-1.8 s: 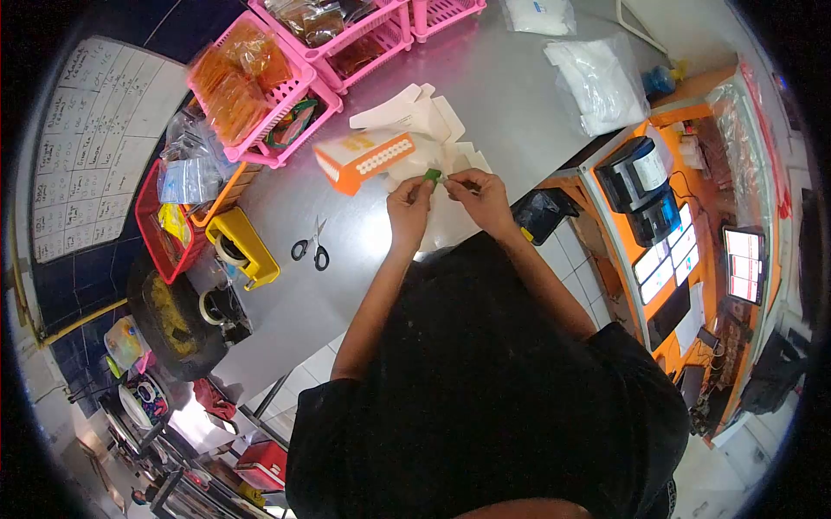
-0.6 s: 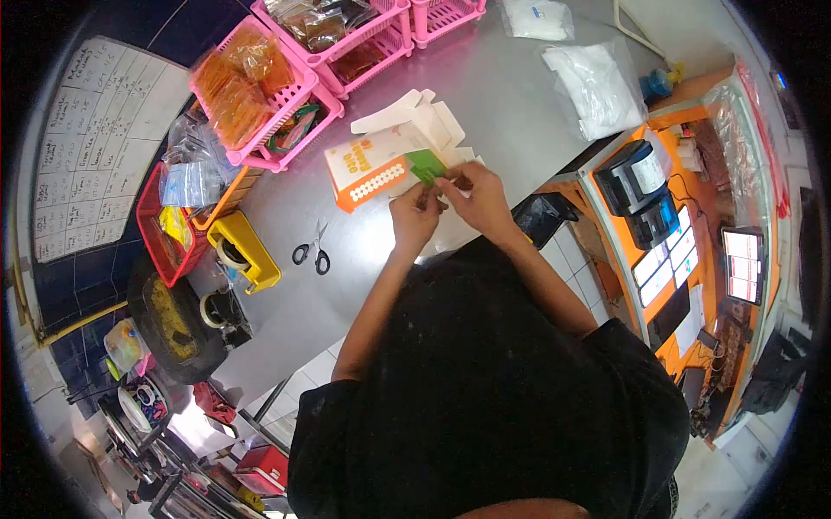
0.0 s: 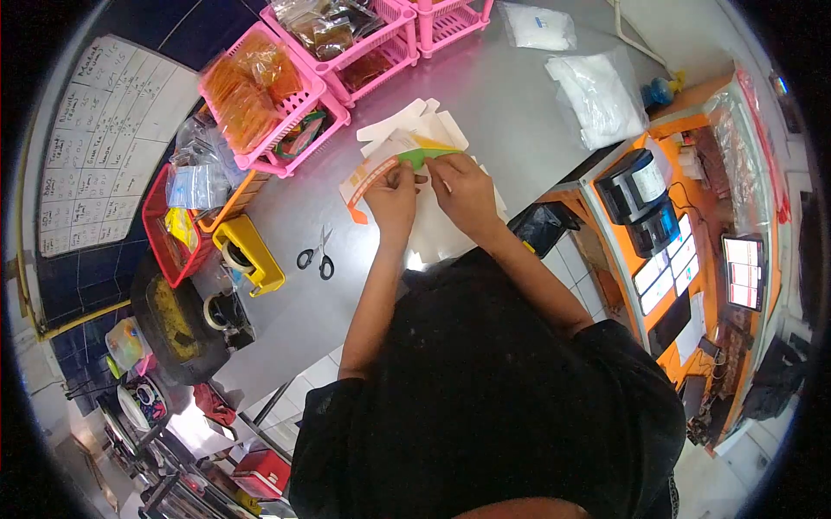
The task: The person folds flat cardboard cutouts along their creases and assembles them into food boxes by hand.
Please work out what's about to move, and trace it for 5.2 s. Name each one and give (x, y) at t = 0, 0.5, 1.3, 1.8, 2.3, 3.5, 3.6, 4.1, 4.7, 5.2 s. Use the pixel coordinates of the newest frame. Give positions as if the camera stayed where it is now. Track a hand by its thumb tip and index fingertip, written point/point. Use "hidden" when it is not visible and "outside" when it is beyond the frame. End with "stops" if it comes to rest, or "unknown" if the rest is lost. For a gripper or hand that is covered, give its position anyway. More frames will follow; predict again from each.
yellow and white cardboard food box: (396, 163) (369, 184) (367, 167) (398, 167) (387, 182) (360, 169) (374, 164) (382, 249) (350, 325) (315, 261)
left hand: (409, 162)/(412, 159) (401, 163)/(402, 159) (427, 174)/(427, 167) (422, 179)/(429, 173) (377, 157)/(374, 148) (402, 167)/(389, 149) (388, 165)/(383, 156) (401, 180)/(409, 170) (348, 197)/(354, 210) (318, 251)/(329, 202)
right hand: (434, 174)/(431, 160) (433, 156)/(437, 147) (426, 157)/(428, 151) (419, 161)/(412, 142) (408, 154)/(407, 148) (403, 159)/(404, 156) (410, 152)/(414, 137) (409, 157)/(402, 159) (379, 163)/(371, 188) (392, 111)/(391, 134)

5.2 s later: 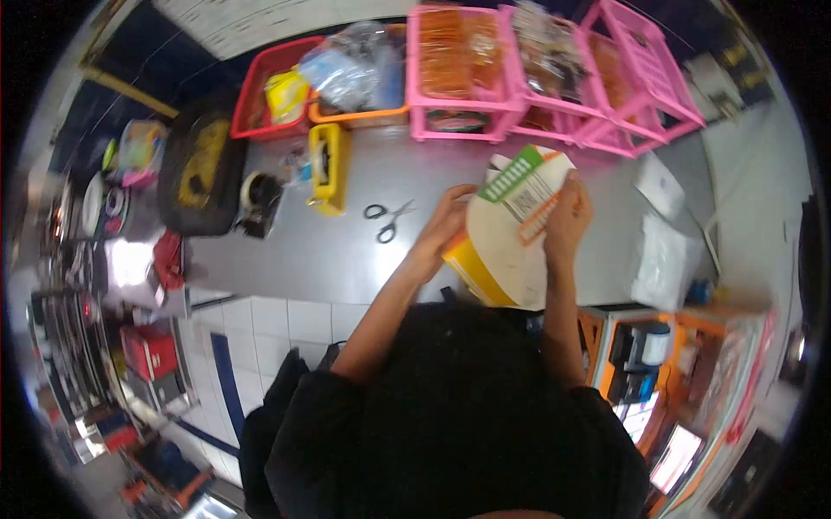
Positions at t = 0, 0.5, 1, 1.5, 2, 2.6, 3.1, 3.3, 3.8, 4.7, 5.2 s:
yellow and white cardboard food box: (506, 231) (483, 245) (393, 186) (374, 206) stops
orange and green printed cardboard food box: hidden (543, 204) (518, 241) (526, 234) (532, 219) (543, 240) (535, 244) (535, 244) (544, 240) (559, 228) (598, 226)
left hand: (464, 221)/(475, 191) (450, 256)/(481, 217) (398, 232)/(405, 178) (494, 217)/(490, 188) (504, 173)/(503, 161) (528, 192)/(531, 187) (530, 191)/(534, 192) (534, 193)/(538, 193) (541, 199)/(547, 197) (548, 204)/(551, 195) (571, 222)/(577, 198)
right hand: (571, 174)/(554, 187) (534, 196)/(512, 199) (487, 204)/(511, 203) (513, 213)/(517, 211) (557, 212)/(565, 205) (566, 180)/(564, 173) (545, 206)/(549, 199) (545, 207)/(549, 198) (551, 207)/(555, 198) (551, 209)/(555, 202) (572, 212)/(574, 196)

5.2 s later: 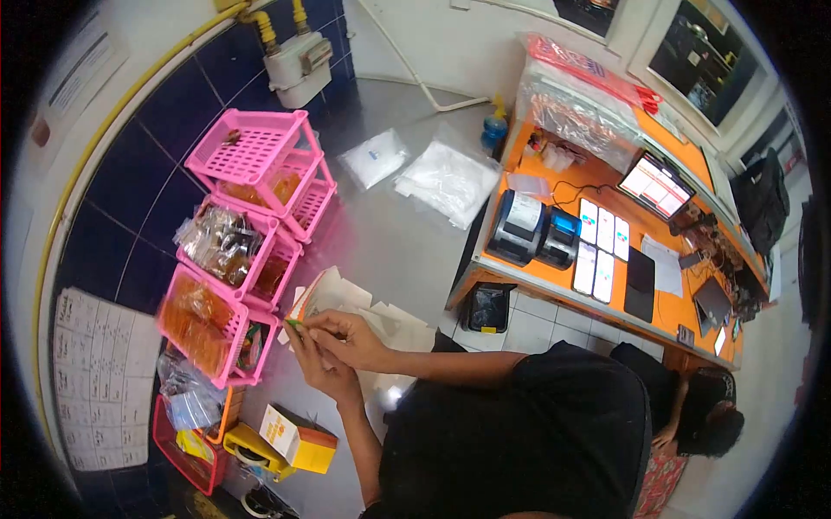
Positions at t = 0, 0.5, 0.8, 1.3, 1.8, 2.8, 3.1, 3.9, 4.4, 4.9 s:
orange and green printed cardboard food box: (332, 311) (356, 323) (350, 320) (366, 314) (359, 312) (307, 300) (376, 321) (374, 318) (319, 369) (331, 424)
left hand: (322, 337)/(305, 323) (340, 361)/(332, 350) (336, 356)/(331, 343) (324, 348)/(327, 343) (330, 344)/(329, 338) (314, 351)/(310, 355) (330, 350)/(330, 349) (335, 352)/(336, 348) (326, 411)/(325, 412) (371, 453)/(368, 460)
right hand: (313, 335)/(304, 324) (327, 307)/(332, 295) (342, 326)/(335, 320) (344, 342)/(339, 321) (339, 339)/(338, 322) (336, 346)/(331, 340) (339, 338)/(338, 338) (352, 346)/(345, 336) (327, 393)/(320, 387) (354, 437)/(347, 431)

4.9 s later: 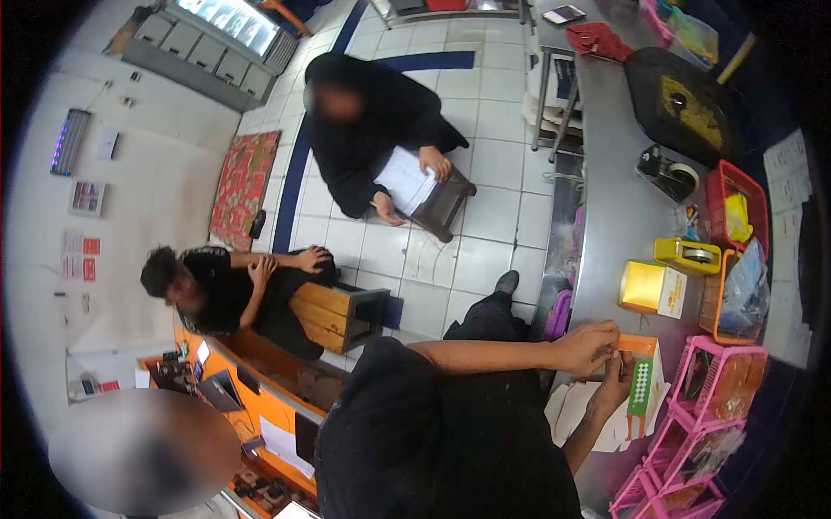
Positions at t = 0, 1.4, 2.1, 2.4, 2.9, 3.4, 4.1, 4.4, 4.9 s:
orange and green printed cardboard food box: (641, 380) (542, 285) (463, 304) (461, 319) (462, 327) stops
left hand: (607, 354)/(610, 346) (515, 333)/(511, 329) (463, 327)/(456, 326) (471, 336)/(465, 336) (425, 350)/(424, 351) (371, 399)/(366, 406) (348, 365)/(350, 371) (352, 371)/(352, 378) (467, 346)/(468, 349)
right hand: (617, 354)/(622, 349) (551, 332)/(546, 333) (476, 316)/(482, 323) (475, 321)/(481, 323) (481, 327)/(485, 328) (475, 333)/(481, 332) (467, 341)/(474, 339) stops

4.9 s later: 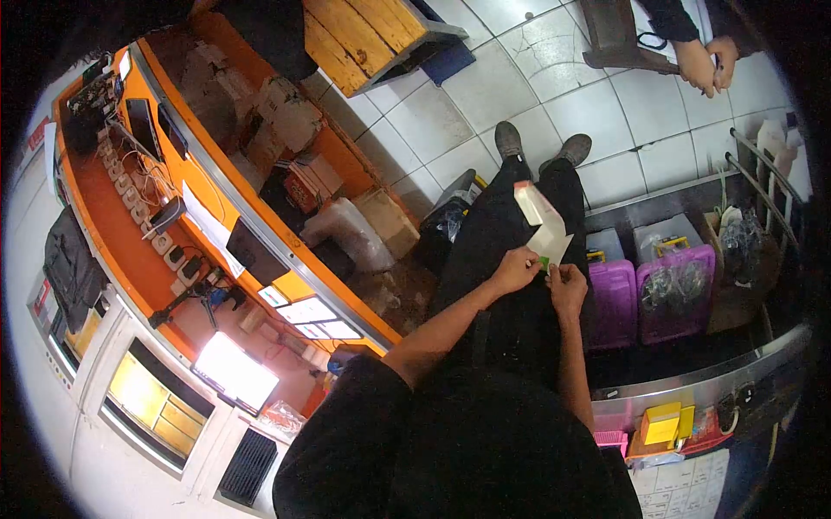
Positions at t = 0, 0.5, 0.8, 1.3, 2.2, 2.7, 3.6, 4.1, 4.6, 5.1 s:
orange and green printed cardboard food box: (545, 228) (547, 236) (546, 235) (551, 232) (528, 234) (534, 232) (545, 229) (543, 226) (542, 230) (594, 260)
left hand: (541, 264)/(537, 263) (553, 272)/(558, 274) (554, 274)/(559, 273) (556, 275)/(561, 268) (562, 241)/(553, 245) (554, 253)/(550, 256) (557, 260)/(558, 258) (557, 264)/(560, 260) (560, 271)/(565, 259) (584, 302)/(582, 288)
right hand: (553, 265)/(555, 270) (562, 275)/(566, 277) (563, 274)/(565, 278) (566, 277)/(567, 279) (561, 263)/(562, 248) (565, 258)/(572, 255) (566, 260)/(573, 259) (566, 260)/(571, 259) (569, 258)/(573, 259) (589, 283)/(596, 284)

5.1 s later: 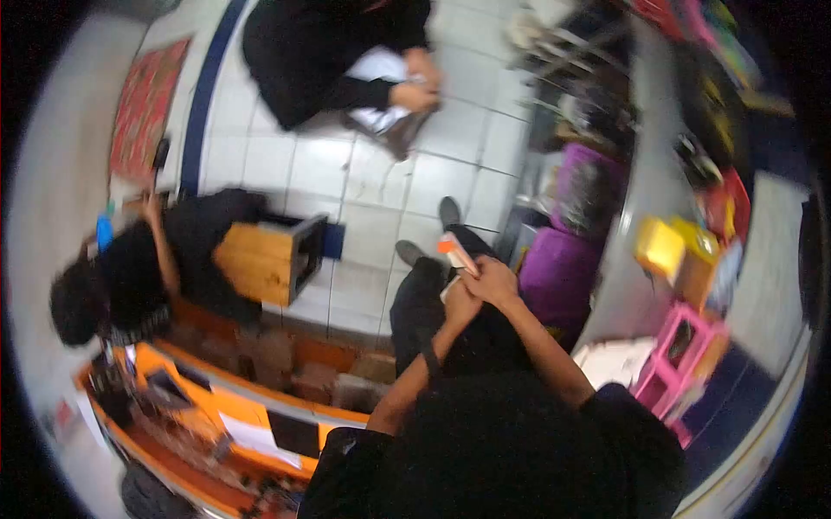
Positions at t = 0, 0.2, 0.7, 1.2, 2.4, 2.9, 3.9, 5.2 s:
orange and green printed cardboard food box: (457, 259) (493, 266) (576, 334) (633, 271) (689, 213) (698, 323) (690, 313) (658, 374)
stack of flat white cardboard cutouts: (613, 363) (613, 363) (613, 363) (594, 348) (616, 341) (609, 336) stops
left hand: (483, 284)/(476, 279) (494, 292)/(501, 285) (581, 315)/(576, 310) (624, 296)/(618, 295) (694, 217)/(683, 219) (694, 332)/(686, 332) (703, 339)/(716, 329) (675, 361)/(663, 352)
right hand: (462, 273)/(477, 268) (502, 280)/(511, 275) (575, 358)/(597, 343) (604, 365)/(598, 383) (631, 360)/(630, 357) (670, 356)/(693, 354) (704, 338)/(701, 339) (671, 370)/(663, 357)

